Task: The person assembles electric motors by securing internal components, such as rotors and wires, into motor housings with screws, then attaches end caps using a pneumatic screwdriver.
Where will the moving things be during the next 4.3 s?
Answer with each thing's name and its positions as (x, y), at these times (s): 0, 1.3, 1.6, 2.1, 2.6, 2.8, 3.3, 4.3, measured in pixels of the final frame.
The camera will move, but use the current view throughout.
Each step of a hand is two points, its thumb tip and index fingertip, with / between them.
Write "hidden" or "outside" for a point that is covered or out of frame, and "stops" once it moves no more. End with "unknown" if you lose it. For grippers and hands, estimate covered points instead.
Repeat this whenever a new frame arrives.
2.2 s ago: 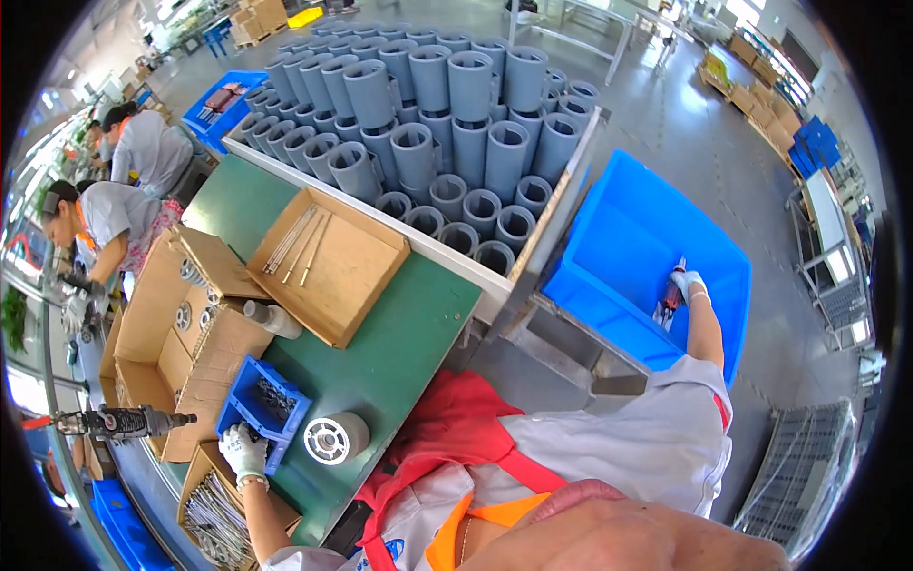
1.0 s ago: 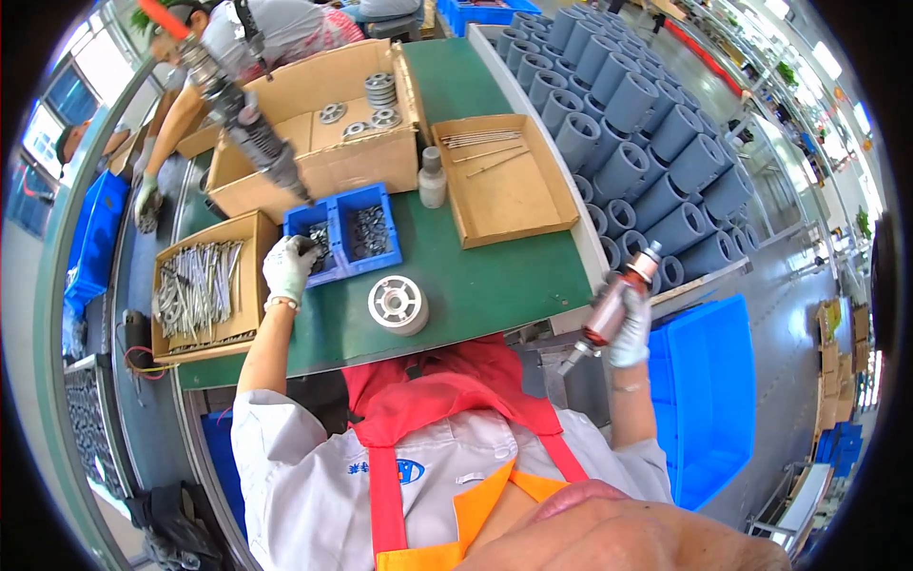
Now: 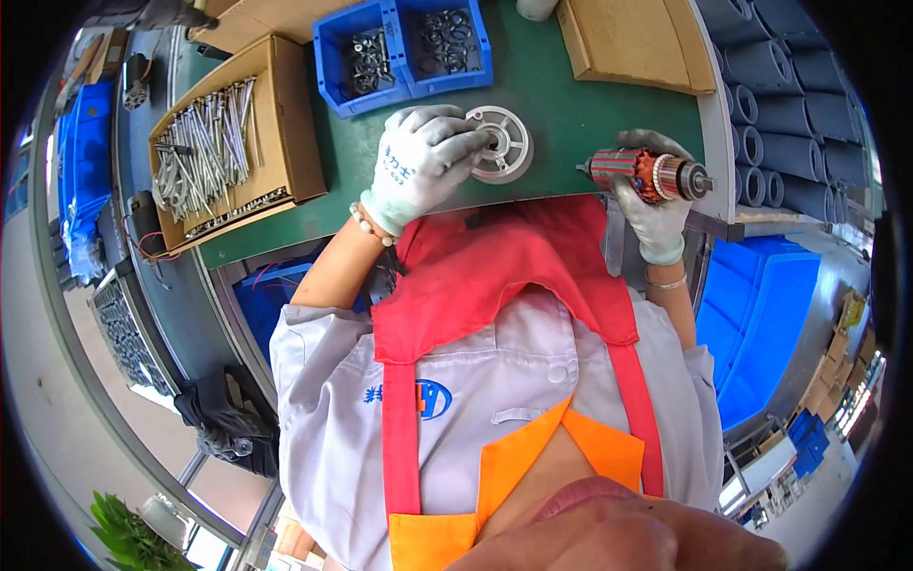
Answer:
copper-wound motor rotor: (646, 173) (641, 171) (642, 174) (648, 166) (642, 178) (639, 173) (646, 180) (535, 135)
silver spoked end cap: (495, 141) (347, 43) (473, 132) (485, 147) (485, 147) (485, 147) (500, 148) (493, 161)
left hand: (470, 156)/(482, 138) (301, 40)/(355, 26) (475, 156)/(466, 92) (381, 80)/(370, 66) (425, 125)/(420, 109) (461, 160)/(471, 139) (507, 183)/(484, 109) (519, 184)/(490, 110)
right hand: (612, 181)/(649, 140) (614, 176)/(645, 136) (617, 178)/(647, 140) (627, 170)/(656, 132) (609, 182)/(647, 146) (603, 184)/(636, 143) (624, 182)/(649, 150) (504, 145)/(499, 107)

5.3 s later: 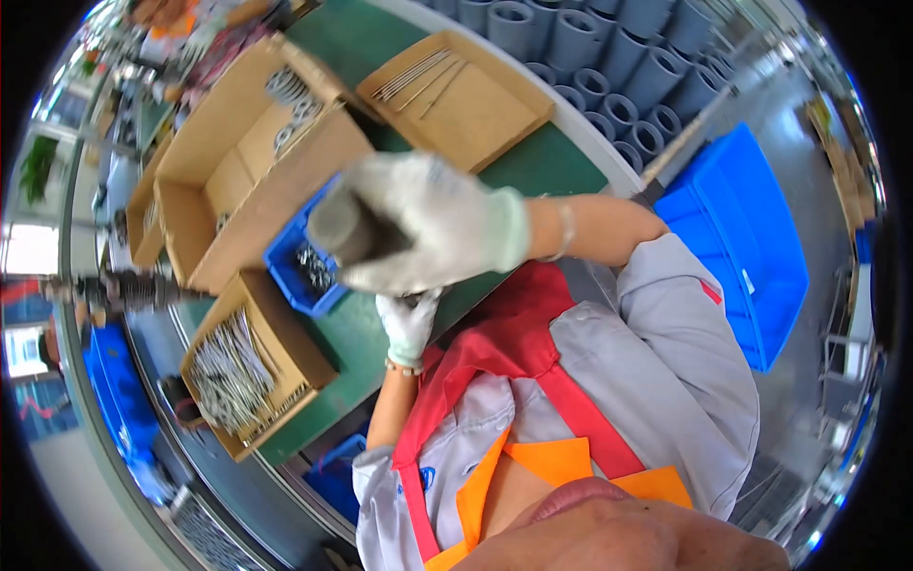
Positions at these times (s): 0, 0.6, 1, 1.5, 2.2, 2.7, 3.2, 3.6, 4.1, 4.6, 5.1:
stepped metal guide sleeve: (349, 228) (364, 256) (364, 256) (364, 256) (364, 256) (364, 256) (364, 256) (364, 256) (370, 206) (376, 173) (380, 149)
gray cylindrical motor housing: hidden (649, 84) (631, 107) (500, 203) (497, 210) (505, 235) (261, 394) (326, 269) (395, 282) (426, 285) (444, 287)
left hand: (437, 286)/(414, 271) (424, 332)/(422, 331) (463, 320)/(469, 305) (540, 288)/(489, 234) (535, 247)/(456, 209) (535, 264)/(483, 212) (385, 432)/(249, 327) (382, 342)/(293, 210) (423, 330)/(415, 248) (403, 320)/(394, 241) (442, 335)/(383, 303)
right hand: (361, 279)/(347, 217) (648, 75)/(662, 71) (644, 108)/(649, 102) (516, 197)/(510, 178) (538, 228)/(532, 197) (568, 234)/(554, 225) (409, 306)/(367, 237) (403, 260)/(350, 203) (384, 303)/(330, 277) (373, 341)/(324, 324) (380, 129)/(365, 100)

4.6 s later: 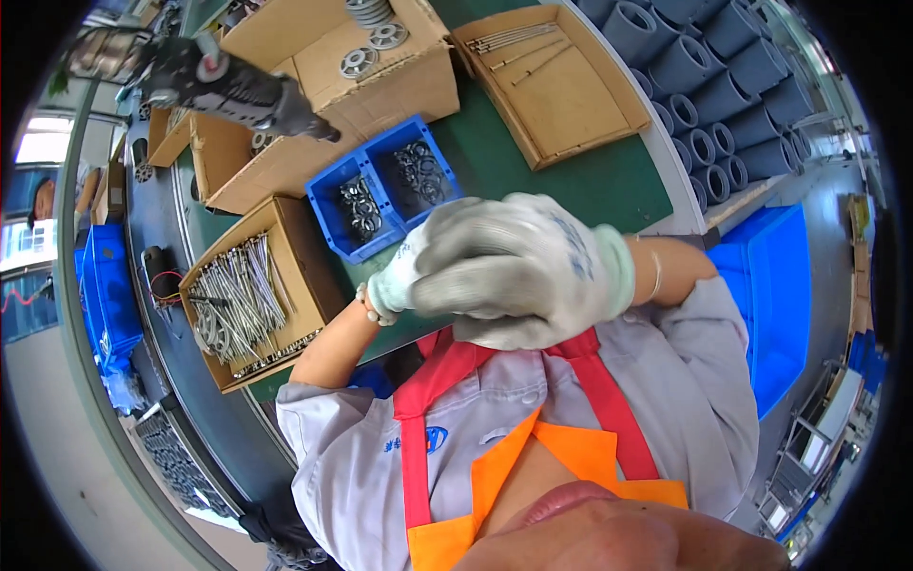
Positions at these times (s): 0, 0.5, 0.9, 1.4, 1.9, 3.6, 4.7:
stepped metal guide sleeve: (484, 129) (485, 102) hidden hidden hidden (476, 104) (476, 104)
gray cylindrical motor housing: (482, 271) (492, 260) (496, 256) (483, 257) stops
left hand: (476, 297)/(482, 208) (485, 310)/(430, 260) (505, 291)/(446, 235) (503, 279)/(464, 217) (494, 269)/(461, 214) (362, 412)/(354, 409) (527, 337)/(522, 329)
right hand: (473, 328)/(433, 302) (497, 83)/(490, 48) (503, 146)/(494, 64) (506, 281)/(486, 191) (519, 285)/(476, 193) (424, 189)/(418, 173) (535, 365)/(602, 178)

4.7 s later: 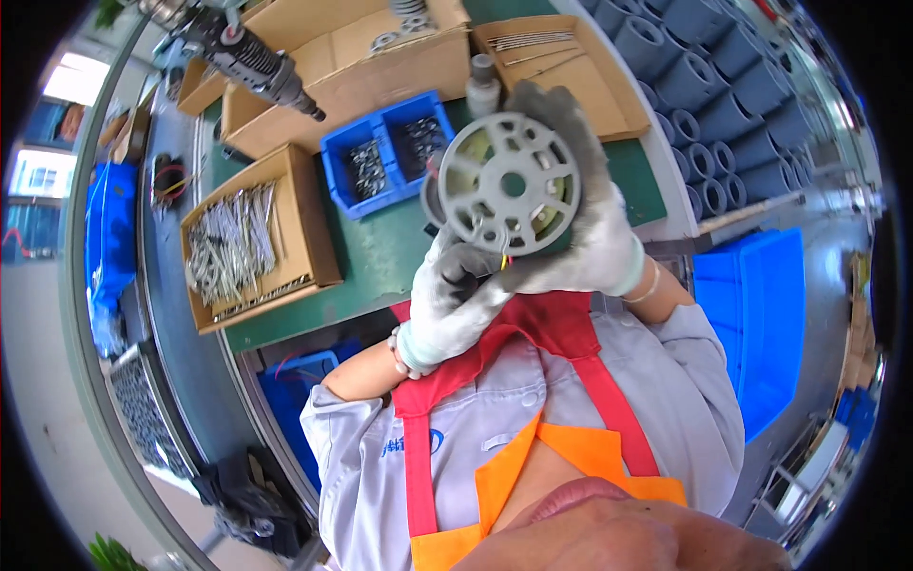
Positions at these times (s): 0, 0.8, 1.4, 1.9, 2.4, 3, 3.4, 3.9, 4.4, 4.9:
gray vented end cap with wires: (509, 186) (520, 133) (528, 123) (504, 115) (461, 186) (468, 179) stops
long steel bolt: hidden hidden hidden hidden hidden hidden hidden (258, 196) (389, 96) (429, 105)
long steel bolt: (553, 66) (553, 66) (553, 66) (553, 66) (553, 66) (553, 66) (553, 66) (562, 75) (608, 102) (558, 152)
left hand: (500, 280)/(496, 271) (471, 210)/(447, 162) (473, 208)/(460, 164) (452, 211)/(411, 116) (468, 220)/(444, 155) (280, 200)/(271, 197) (279, 198)/(266, 198) (205, 232)/(200, 194) (374, 101)/(393, 62) (460, 87)/(470, 55)
right hand: (502, 291)/(564, 94) (536, 197)/(531, 86) (550, 182)/(551, 77) (534, 187)/(526, 69) (491, 232)/(449, 151) (497, 238)/(464, 147) (508, 211)/(473, 118) (559, 79)/(555, 76) (618, 81)/(618, 75) (582, 163)/(572, 121)

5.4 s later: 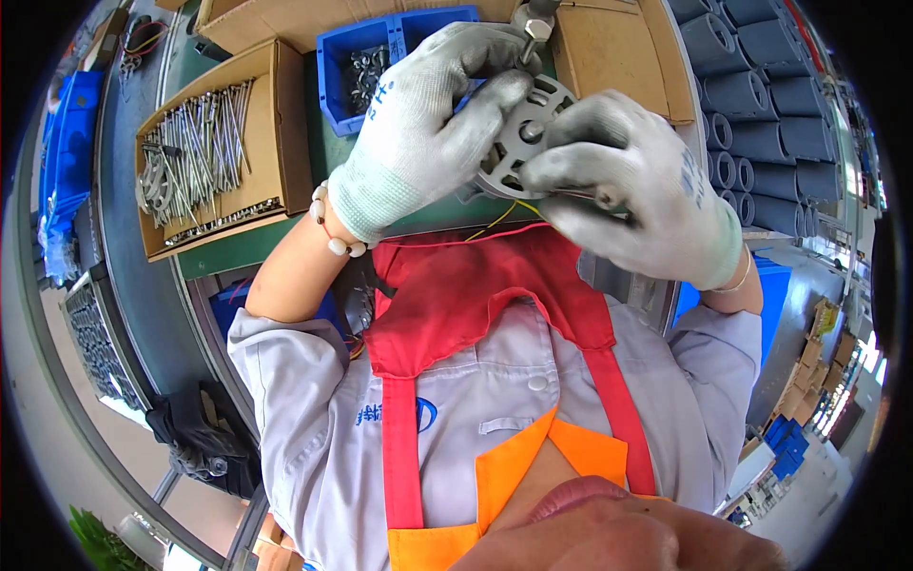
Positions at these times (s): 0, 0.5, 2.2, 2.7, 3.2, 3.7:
long steel bolt: (582, 194) hidden (557, 230) (557, 227) (560, 233) (552, 231)
right hand: (576, 205)/(547, 173) (584, 234)/(571, 170) (559, 139)/(530, 84) (567, 132)/(542, 75) (560, 156)/(529, 94) (565, 131)/(533, 76)

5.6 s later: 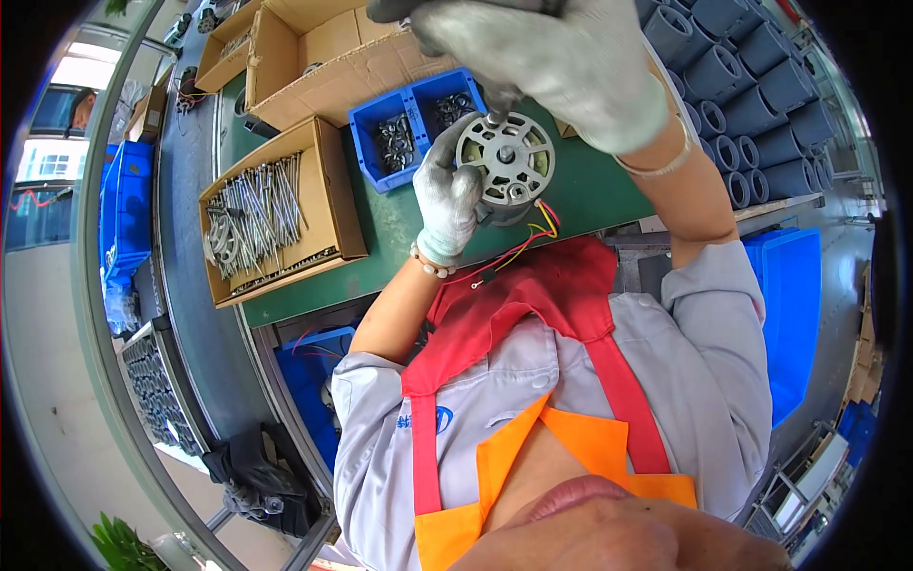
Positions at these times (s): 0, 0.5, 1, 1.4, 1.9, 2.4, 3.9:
gray cylindrical motor housing: (504, 210) (502, 208) (500, 209) (498, 209) (496, 209) (526, 185) (317, 306)
gray vented end cap with wires: (505, 158) (502, 162) (496, 163) (489, 165) (480, 167) (473, 171) (261, 329)
black pneumatic screwdriver: (485, 17) (436, 20) (472, 29) (363, 87) (392, 15) (295, 49) (210, 58)
left hand: (469, 175)/(470, 121) (471, 167)/(464, 126) (462, 168)/(446, 125) (445, 181)/(434, 153) (451, 169)/(436, 128) (432, 176)/(418, 126) (287, 347)/(277, 308)
right hand: outside (408, 64)/(417, 35) (429, 66)/(416, 9) (443, 191)/(417, 116) (412, 73)/(390, 24) (395, 78)/(371, 25) (427, 285)/(393, 251)

